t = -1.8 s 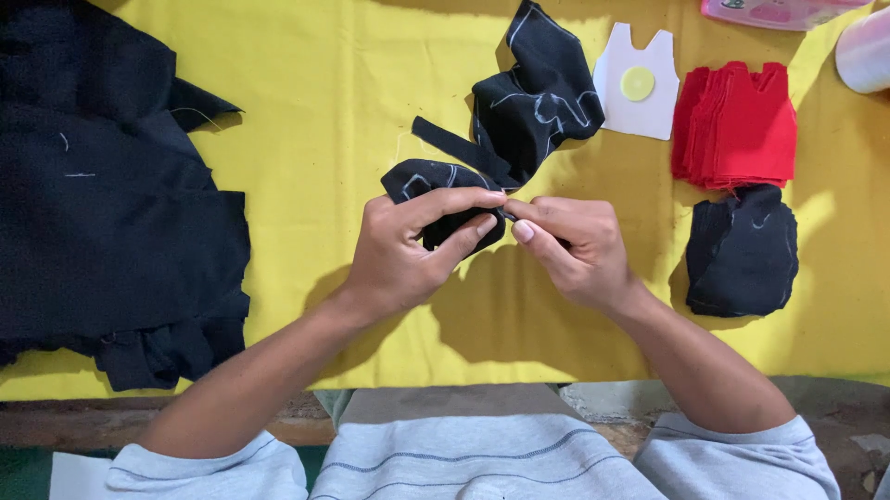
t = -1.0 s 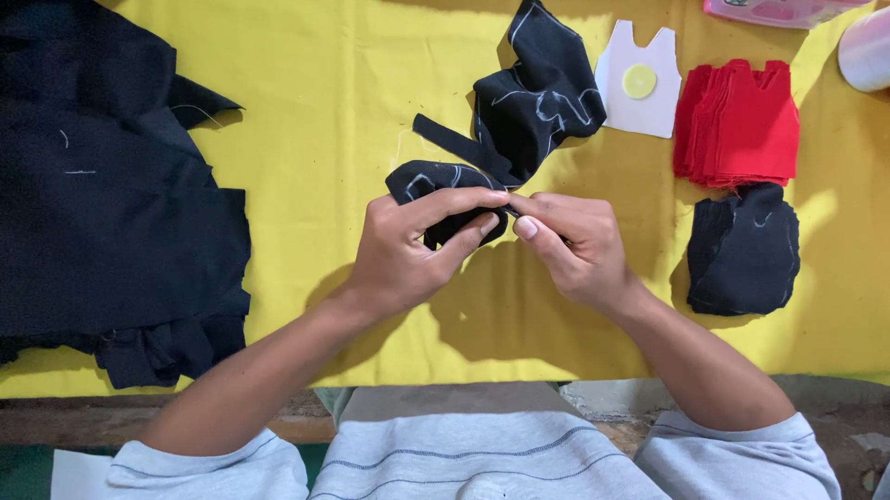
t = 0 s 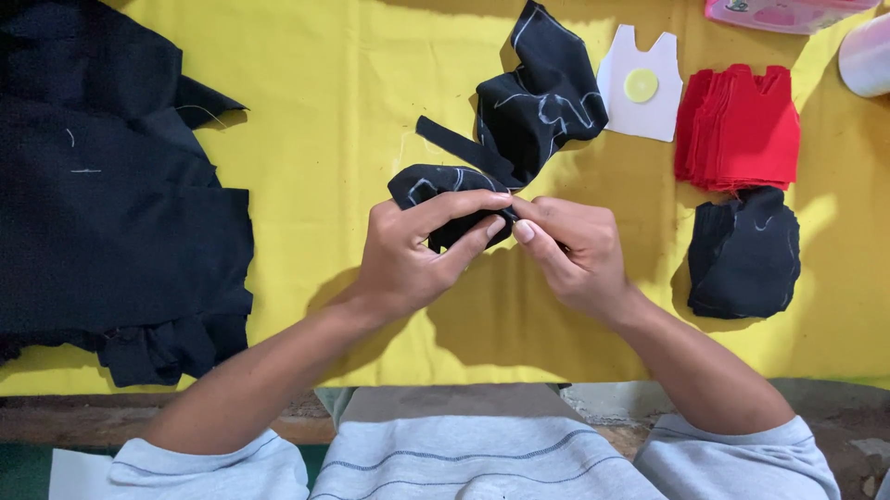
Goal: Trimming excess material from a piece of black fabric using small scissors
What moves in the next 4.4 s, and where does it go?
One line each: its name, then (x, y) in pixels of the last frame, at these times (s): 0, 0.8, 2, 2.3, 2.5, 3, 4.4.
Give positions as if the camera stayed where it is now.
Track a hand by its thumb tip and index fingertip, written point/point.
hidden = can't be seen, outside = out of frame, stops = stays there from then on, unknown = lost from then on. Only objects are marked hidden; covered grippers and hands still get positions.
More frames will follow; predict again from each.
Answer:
small chalk-marked black fabric piece: (451, 206) (451, 207) (451, 208) (452, 207) (451, 208) (452, 208) (497, 272)
small red and black scissors: (531, 224) (532, 223) (532, 224) (532, 224) (533, 225) (534, 225) (569, 255)
left hand: (501, 219)/(511, 200) (500, 219)/(509, 200) (495, 219)/(506, 205) (499, 220)/(507, 203) (498, 223)/(508, 204) (497, 222)/(507, 203) (466, 296)/(528, 268)
right hand: (527, 220)/(496, 202) (528, 218)/(499, 202) (527, 221)/(497, 204) (527, 222)/(499, 203) (527, 221)/(497, 204) (528, 220)/(499, 204) (540, 274)/(549, 271)

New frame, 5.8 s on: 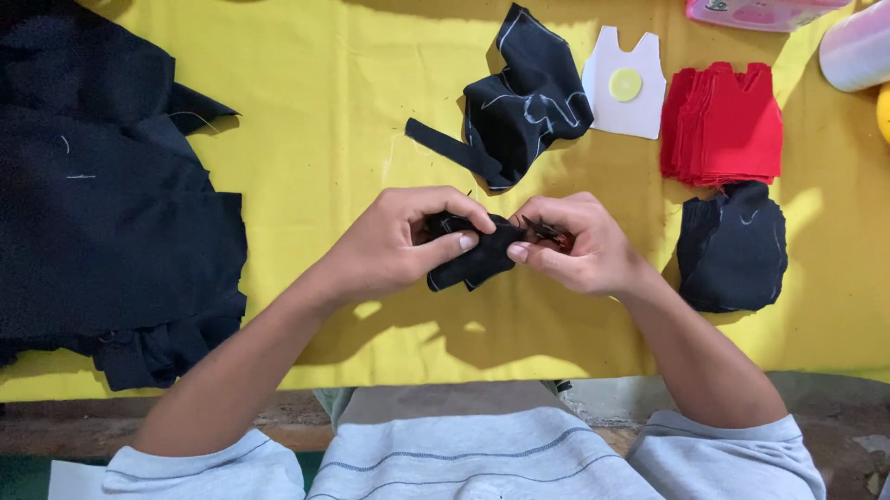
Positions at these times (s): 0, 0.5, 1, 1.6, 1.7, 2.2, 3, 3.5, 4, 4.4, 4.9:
small chalk-marked black fabric piece: (473, 247) (475, 245) (473, 241) (471, 239) (470, 239) (467, 236) (459, 232) (460, 233) stops
left hand: (470, 236)/(486, 225) (474, 237)/(490, 230) (479, 231)/(489, 217) (479, 228)/(485, 206) (480, 227)/(485, 207) (478, 227)/(484, 206) (472, 216)/(480, 212) (477, 221)/(486, 211) stops
right hand: (510, 246)/(515, 247) (508, 240)/(514, 244) (504, 243)/(511, 248) (505, 243)/(513, 248) (505, 244)/(512, 249) (519, 243)/(506, 196) (507, 238)/(498, 217) (513, 232)/(501, 206) stops

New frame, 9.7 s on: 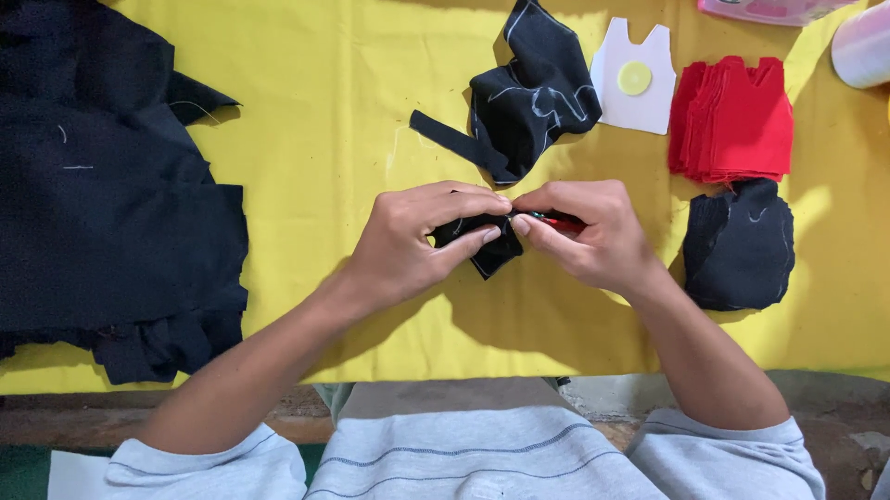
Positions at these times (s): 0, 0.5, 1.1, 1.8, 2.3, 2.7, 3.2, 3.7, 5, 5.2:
left hand: (496, 225)/(511, 208) (496, 229)/(512, 212) (474, 211)/(506, 207) (473, 204)/(495, 187) (477, 202)/(490, 189) (480, 208)/(492, 192) (480, 211)/(494, 196) (483, 215)/(498, 200) (488, 218)/(504, 203) (488, 219)/(504, 204)

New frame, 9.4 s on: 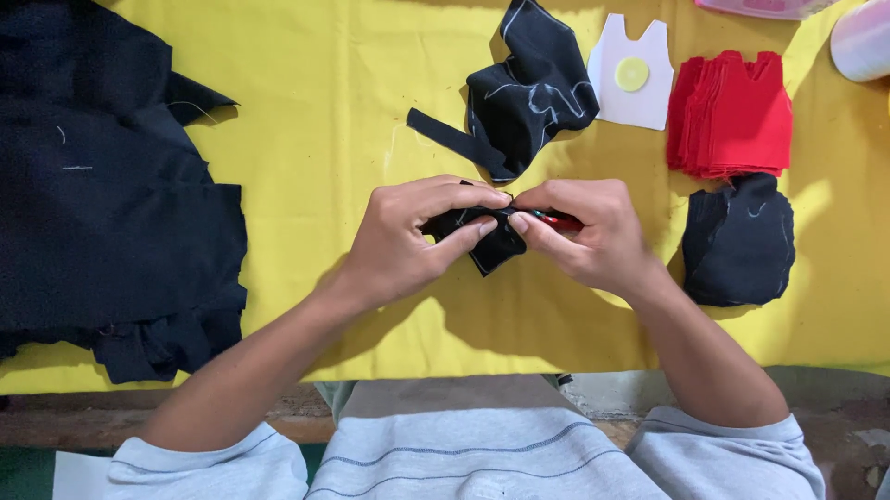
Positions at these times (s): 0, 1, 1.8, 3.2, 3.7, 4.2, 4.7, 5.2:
left hand: (491, 221)/(505, 204) (491, 222)/(505, 201) (490, 221)/(506, 204) (491, 223)/(508, 203) (493, 223)/(497, 177) (491, 219)/(509, 197) stops

